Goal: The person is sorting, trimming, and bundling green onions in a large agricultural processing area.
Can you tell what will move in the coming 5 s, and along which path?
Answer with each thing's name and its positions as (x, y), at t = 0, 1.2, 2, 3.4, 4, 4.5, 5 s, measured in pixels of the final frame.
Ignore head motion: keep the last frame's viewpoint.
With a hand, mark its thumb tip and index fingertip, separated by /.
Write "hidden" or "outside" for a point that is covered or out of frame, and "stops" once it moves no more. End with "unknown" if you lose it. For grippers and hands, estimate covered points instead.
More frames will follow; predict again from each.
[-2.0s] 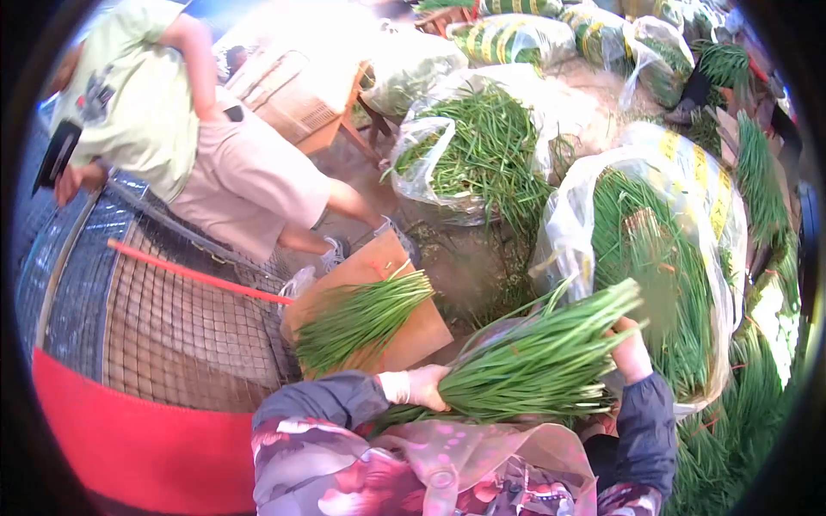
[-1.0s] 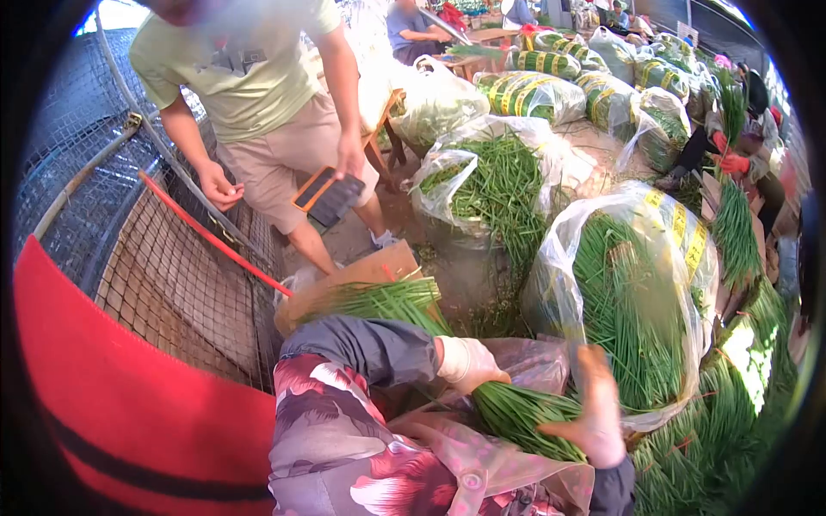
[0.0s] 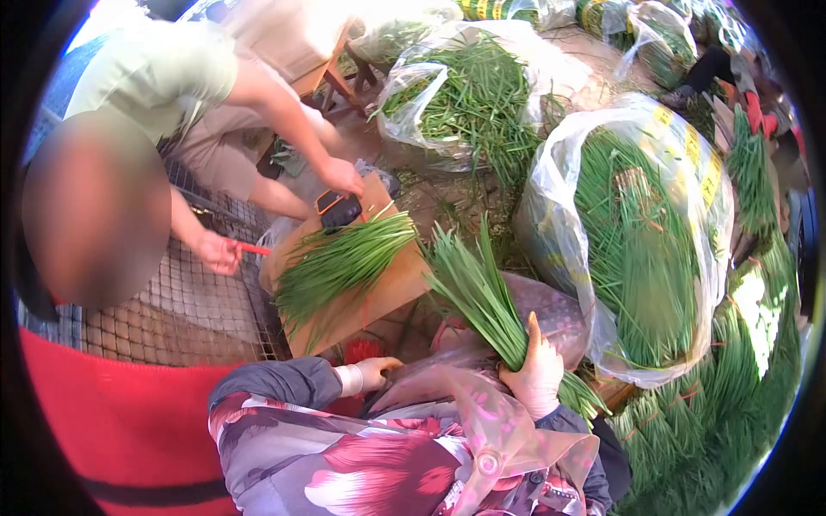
bunch of green onions: (497, 316) (559, 369) (543, 364) (548, 363) (537, 362) (539, 360) (548, 351)
left hand: (397, 381)/(406, 365) (499, 387)/(544, 330) (485, 369)/(520, 321) (482, 362)/(519, 322) (481, 358)/(516, 325) (468, 358)/(517, 317) (474, 359)/(510, 338)
right hand: (504, 363)/(537, 311) (593, 411)/(606, 405) (560, 450)/(556, 449) (621, 441)/(625, 434) (591, 383)/(593, 378) (617, 445)/(608, 440) (590, 437)/(596, 427)

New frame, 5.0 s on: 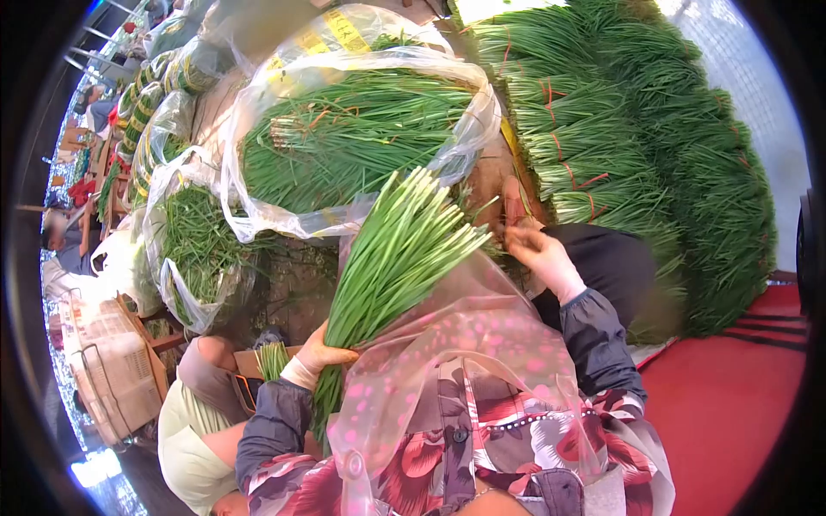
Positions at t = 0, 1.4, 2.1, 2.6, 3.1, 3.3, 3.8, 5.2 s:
bunch of green onions: (385, 273) (373, 283) (406, 253) (432, 248) (434, 221) (424, 225) (392, 259) (397, 267)
left hand: (358, 354)/(360, 309) (343, 338)/(359, 315) (365, 344)/(342, 286) (401, 347)/(351, 248) (453, 329)/(451, 285) (426, 327)/(426, 284) (369, 337)/(352, 301) (332, 301)/(342, 271)
right hand: (509, 241)/(508, 227) (425, 322)/(419, 329) (449, 298)/(392, 257) (461, 247)/(428, 235) (464, 232)/(440, 231) (498, 214)/(502, 208) (517, 333)/(503, 326) (453, 236)/(466, 220)

